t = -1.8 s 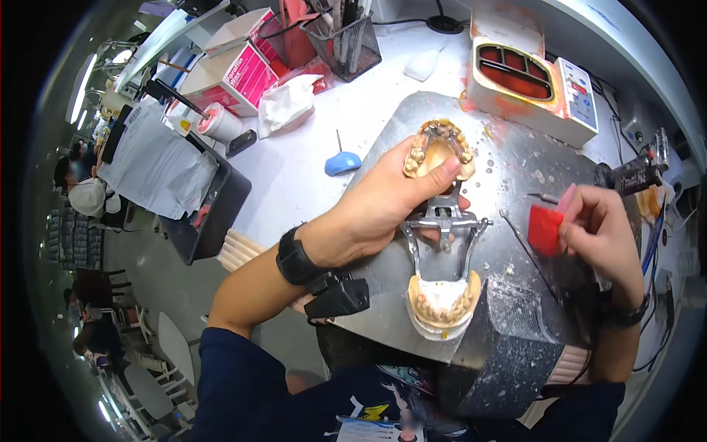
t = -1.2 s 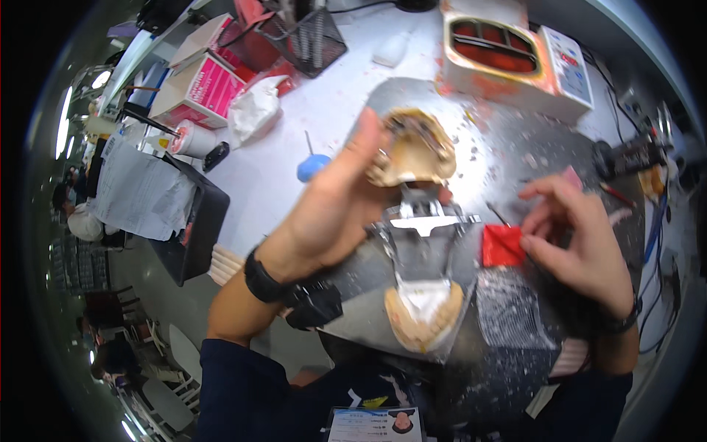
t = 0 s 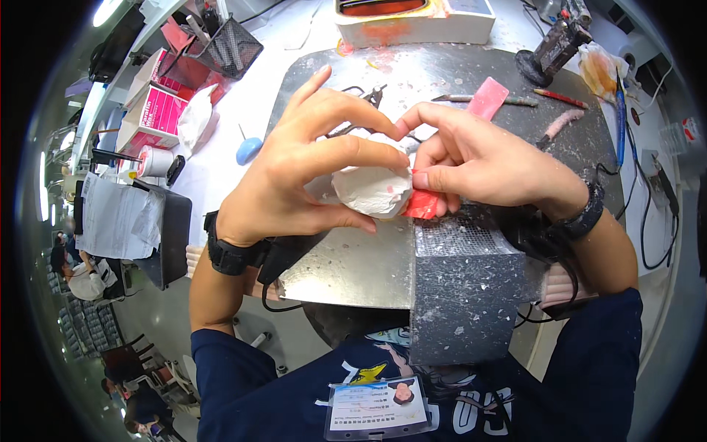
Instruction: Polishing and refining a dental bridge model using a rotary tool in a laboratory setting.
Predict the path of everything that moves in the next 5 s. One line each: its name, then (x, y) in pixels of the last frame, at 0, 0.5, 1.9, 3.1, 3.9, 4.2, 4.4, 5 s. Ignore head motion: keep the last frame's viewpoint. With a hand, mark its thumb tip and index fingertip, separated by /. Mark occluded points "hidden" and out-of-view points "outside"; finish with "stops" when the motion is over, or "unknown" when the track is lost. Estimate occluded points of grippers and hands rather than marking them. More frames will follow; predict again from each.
metal articulator with dental casts: (371, 179) (364, 171) (344, 186) (311, 166) (377, 172) (379, 170) stops
dark gray rotary handpiece: (667, 190) (667, 190) (657, 181) (550, 32) (387, 165) (374, 176) (375, 167) (401, 164)
left hand: (367, 234)/(393, 164) (365, 239)/(372, 164) (364, 127)/(370, 88) (277, 191)/(246, 134) (408, 220)/(329, 175) (415, 224)/(341, 180) stops
right hand: (417, 178)/(392, 147) (403, 178)/(373, 146) (670, 170)/(663, 178) (497, 2)/outside (406, 178)/(383, 136) (387, 218)/(379, 153) (392, 209)/(395, 145) (396, 208)/(388, 155)

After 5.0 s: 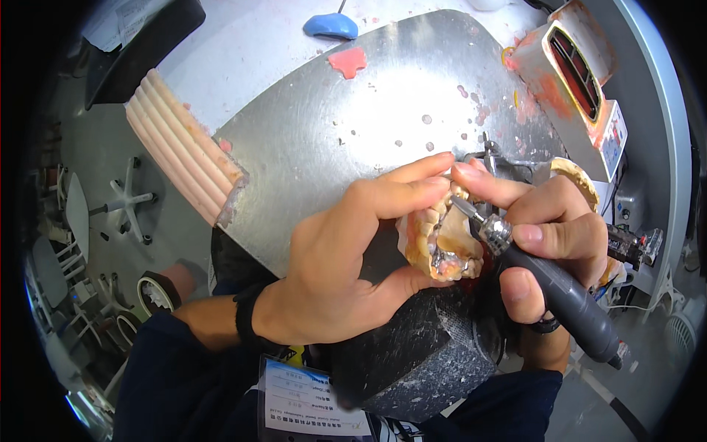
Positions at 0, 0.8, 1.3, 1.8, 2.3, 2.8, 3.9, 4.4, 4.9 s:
metal articulator with dental casts: (473, 215) (449, 219) (470, 215) (471, 212) (481, 201) (480, 191) (511, 181) (493, 218) (503, 215)
red articulating paper: (473, 275) (473, 275) (473, 275) (473, 275) (473, 275) (473, 275) (529, 248) (499, 238) (484, 248)
dark gray rotary handpiece: (550, 287) (561, 277) (556, 282) (554, 283) (643, 297) (593, 290) (559, 278) (549, 250) (543, 260)
left hand: (434, 268)/(432, 190) (433, 273)/(424, 161) (443, 271)/(431, 180) (446, 270)/(435, 185) (410, 243)/(418, 125) (436, 211)/(471, 82) (522, 174)/(566, 110) (433, 240)/(529, 236) (439, 246)/(537, 243)
right hand: (498, 302)/(526, 243) (500, 257)/(522, 213) (505, 283)/(526, 226) (502, 282)/(524, 230) (639, 244)/(641, 178) (564, 244)/(580, 207) (529, 236)/(557, 222) (506, 220)/(533, 191) (502, 233)/(530, 200)

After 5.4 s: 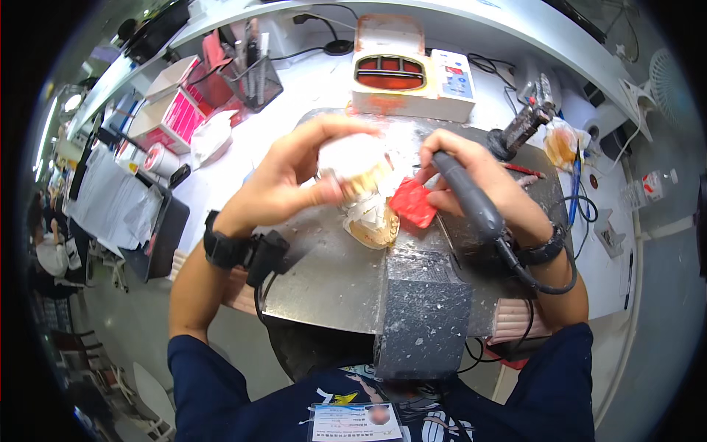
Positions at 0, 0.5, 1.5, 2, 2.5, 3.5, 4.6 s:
metal articulator with dental casts: (362, 188) (338, 210) (327, 211) (315, 212) (350, 200) (347, 203) (341, 202)
red articulating paper: (412, 203) (395, 227) stops
dark gray rotary handpiece: (468, 197) (464, 151) (437, 191) (445, 174) (425, 164) (428, 184) (398, 194)
left hand: (348, 204)/(371, 139) (295, 130)/(344, 126) (346, 178)/(337, 144) (309, 242)/(273, 196) (369, 222)/(315, 188) (381, 238)/(327, 206) (382, 247)/(318, 213)
right hand: (431, 200)/(427, 169) (402, 148)/(396, 114) (388, 178)/(393, 154) (386, 179)/(386, 144) (387, 172)/(379, 153) (390, 205)/(380, 170) (366, 228)/(361, 200)

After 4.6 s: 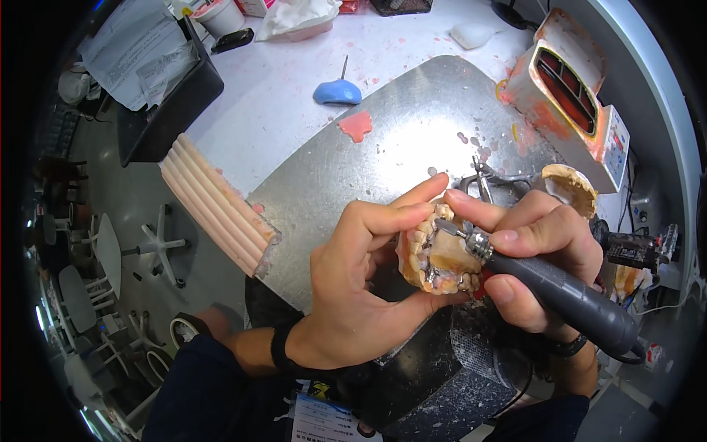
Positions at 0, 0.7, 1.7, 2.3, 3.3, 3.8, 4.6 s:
metal articulator with dental casts: (470, 230) (482, 231) (482, 213) (482, 213) (482, 213) (415, 174) (393, 183)
red articulating paper: (481, 290) (481, 290) (481, 290) (481, 290) (481, 290) (481, 290) (524, 261)
dark gray rotary handpiece: (555, 292) (639, 298) (615, 271) (613, 279) (620, 281) (581, 302) (553, 288)
left hand: (464, 300)/(423, 217) (467, 289)/(451, 206) (299, 321)/(248, 195) (295, 348)/(300, 267) outside (358, 204)/(352, 53) outside
right hand: (485, 295)/(499, 250) (568, 278)/(584, 217) (588, 213)/(605, 177) (583, 231)/(603, 195) (600, 227)/(613, 192) (537, 262)/(560, 225) (540, 239)/(553, 231)

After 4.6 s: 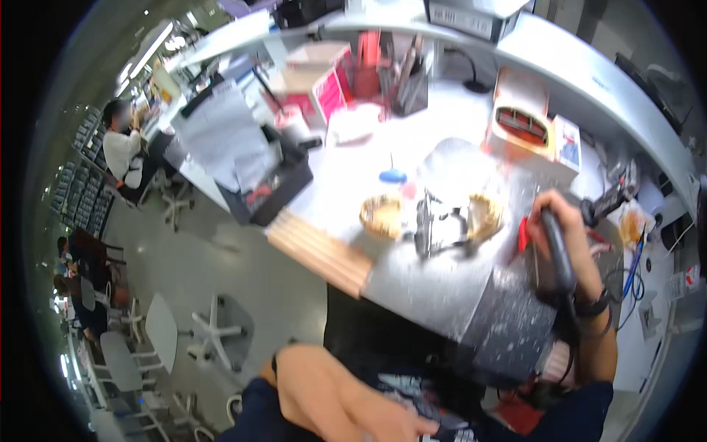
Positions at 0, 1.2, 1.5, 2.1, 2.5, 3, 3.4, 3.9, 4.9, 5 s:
metal articulator with dental casts: (435, 221) (480, 233) (481, 234) (489, 236) (485, 237) (465, 200) (454, 237) (459, 253) (473, 236) (476, 236)
red articulating paper: (524, 234) (504, 228) (506, 230) (506, 226) (506, 223) (526, 219) stops
dark gray rotary handpiece: (556, 249) (545, 227) (541, 233) (545, 237) (543, 237) (574, 224) (586, 213) (515, 205) (499, 221) (498, 225)
left hand: outside (466, 257)/(512, 218) (474, 266)/(518, 231) (487, 269)/(527, 236) (482, 268)/(523, 238) (459, 162)/(472, 133) (458, 202)/(476, 159) (460, 216)/(476, 177) (469, 262)/(424, 222) (475, 259)/(430, 222)
right hand: (534, 223)/(537, 213) (509, 220)/(515, 202) (511, 230)/(514, 209) (509, 231)/(514, 213) (507, 233)/(512, 214) (543, 212)/(545, 193) (533, 194)/(537, 168) (479, 201)/(489, 180) (463, 246)/(467, 212) (462, 248)/(465, 218)

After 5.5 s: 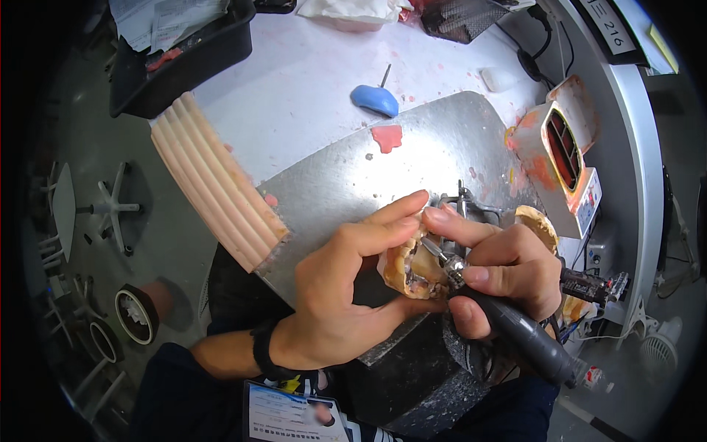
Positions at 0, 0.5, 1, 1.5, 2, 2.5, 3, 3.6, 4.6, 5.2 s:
metal articulator with dental casts: (442, 252) (442, 252) (442, 251) (445, 252) (444, 251) (467, 245) (453, 223) (490, 216) (476, 267) (474, 262)
red articulating paper: (519, 272) (519, 272) (519, 272) (519, 272) (519, 272) (519, 272) (519, 272) (502, 246) (478, 279) (474, 283)
dark gray rotary handpiece: (514, 325) (512, 326) (511, 324) (515, 324) (517, 326) (623, 320) (537, 303) (521, 261) (518, 284) (514, 286)
right hand: (438, 313)/(474, 275) (436, 310)/(469, 277) (442, 310)/(479, 274) (446, 297)/(475, 271) (442, 298)/(474, 271) (597, 249)/(600, 211) (495, 288)/(529, 242) (529, 249)/(534, 236) (484, 281)/(508, 251) (487, 279)/(508, 250)

